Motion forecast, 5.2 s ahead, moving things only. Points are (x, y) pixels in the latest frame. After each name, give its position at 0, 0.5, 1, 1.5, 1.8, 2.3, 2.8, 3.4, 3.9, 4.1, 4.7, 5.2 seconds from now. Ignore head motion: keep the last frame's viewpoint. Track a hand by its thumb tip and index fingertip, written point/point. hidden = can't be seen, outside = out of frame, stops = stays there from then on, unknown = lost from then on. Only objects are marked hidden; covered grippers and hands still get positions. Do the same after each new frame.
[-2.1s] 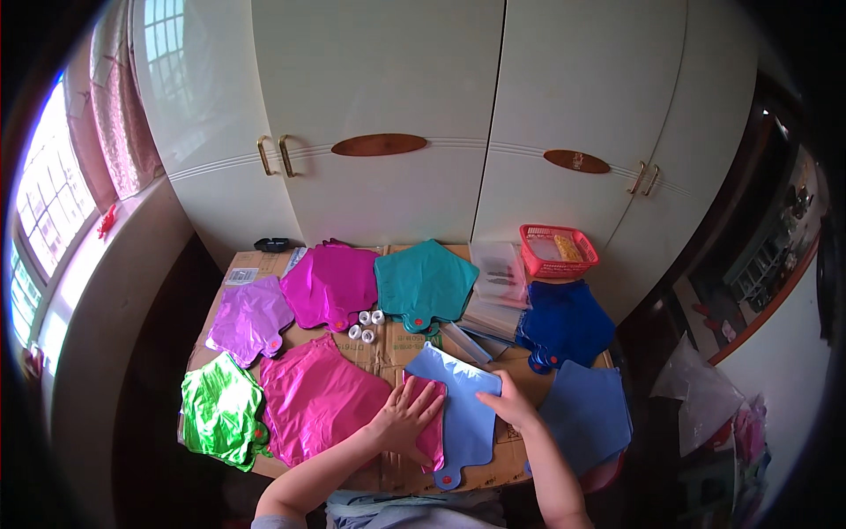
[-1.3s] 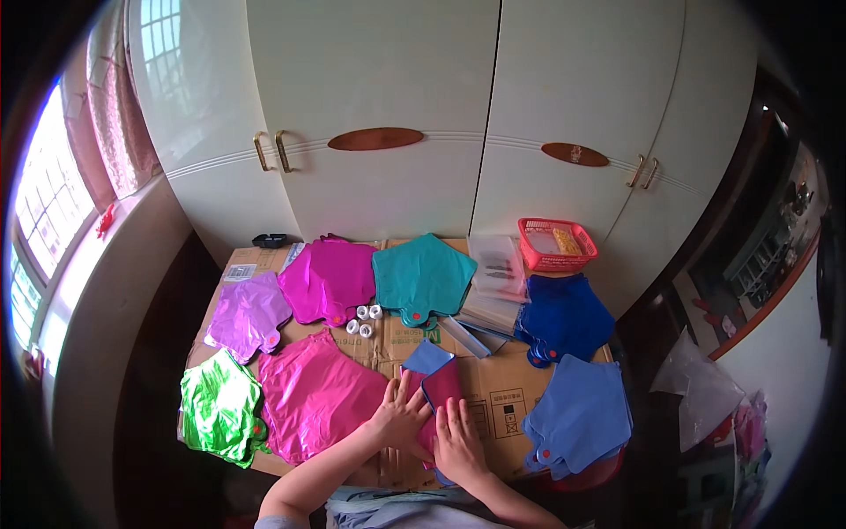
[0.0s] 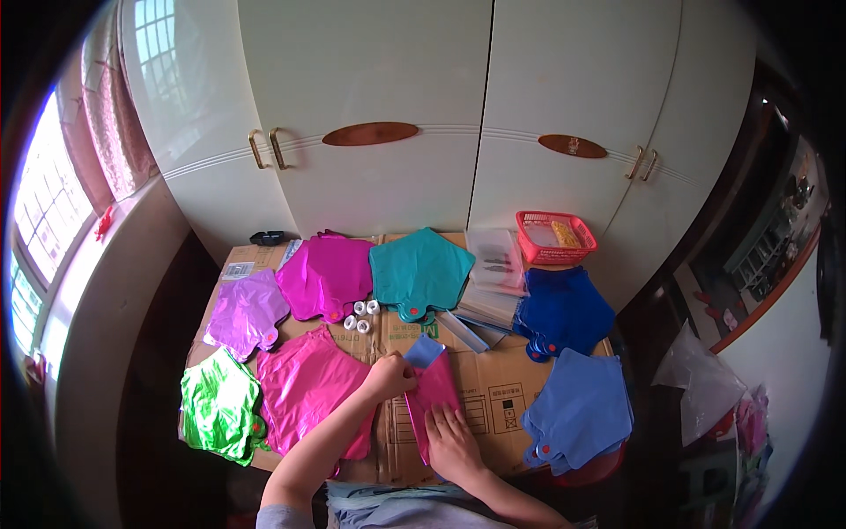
left hand: (413, 380)/(407, 377) (414, 380)/(408, 376) (413, 380)/(407, 377) (415, 385)/(418, 376) (443, 414)/(453, 400) (442, 393)/(447, 370) (437, 376)/(441, 345) (442, 373)/(441, 344) (437, 384)/(440, 342) (437, 385)/(441, 341) (398, 404)/(404, 385) (432, 413)/(440, 383)
right hand: (432, 436)/(430, 413) (434, 438)/(435, 414) (434, 438)/(435, 414) (433, 439)/(434, 415) (432, 440)/(434, 420) (431, 441)/(433, 415) (439, 454)/(439, 429) (457, 400)/(456, 390) (465, 452)/(463, 429) (453, 444)/(454, 435) (427, 430)/(433, 420) (427, 431)/(430, 416)

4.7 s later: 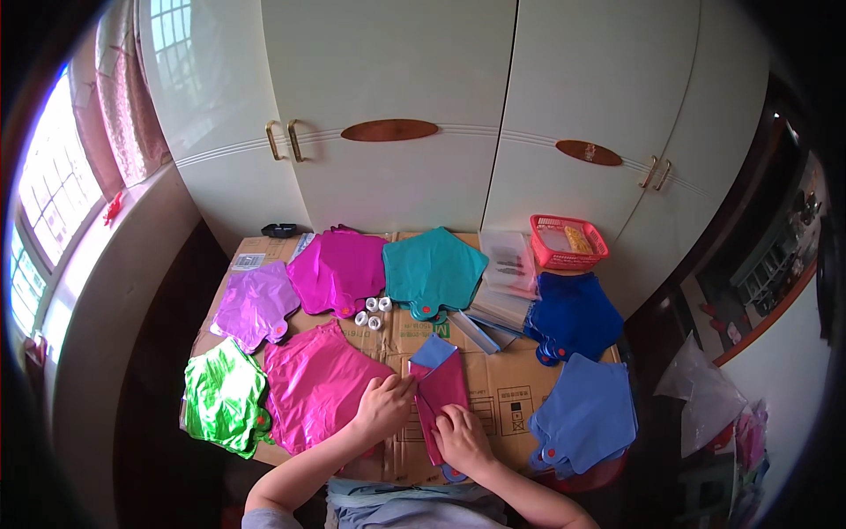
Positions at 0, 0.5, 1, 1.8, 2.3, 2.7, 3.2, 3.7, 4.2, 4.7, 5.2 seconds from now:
stacked pink and blue foil balloons: (442, 398) (443, 401) (445, 402) (444, 400) (441, 395) (440, 395) (441, 399) (441, 401) (444, 414) (455, 424) (458, 429)
left hand: (406, 402)/(413, 383) (440, 412)/(449, 383) (459, 388)/(460, 357) (425, 404)/(412, 390) (423, 400)/(410, 391) (424, 403)/(411, 395) (425, 402)/(417, 394) (425, 403)/(421, 390) (422, 410)/(429, 401) (418, 422)/(430, 402) (418, 428)/(430, 404)
right hand: (434, 429)/(441, 419) (434, 430)/(438, 415) (434, 431)/(436, 410) (434, 431)/(436, 409) (434, 422)/(435, 404) (434, 424)/(435, 406) (439, 421)/(456, 401) (438, 422)/(454, 405) (440, 421)/(453, 404) (436, 431)/(452, 399) (450, 441)/(457, 404)

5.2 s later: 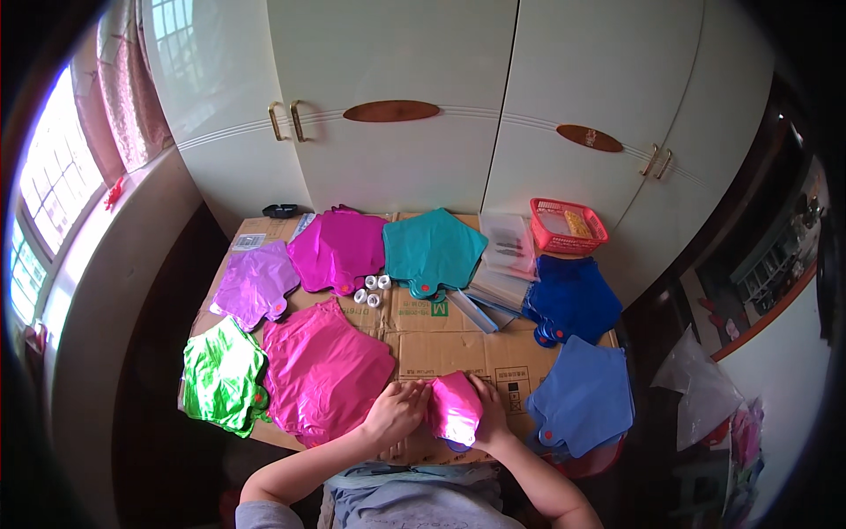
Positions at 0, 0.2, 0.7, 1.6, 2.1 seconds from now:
left hand: (414, 408)/(426, 383) (415, 409)/(426, 383) (415, 412)/(426, 385) (416, 417)/(424, 387) (436, 463)/(447, 436)
right hand: (447, 422)/(454, 383) (469, 413)/(460, 390) (461, 381)/(451, 375) (432, 410)/(427, 373) (434, 409)/(427, 374)

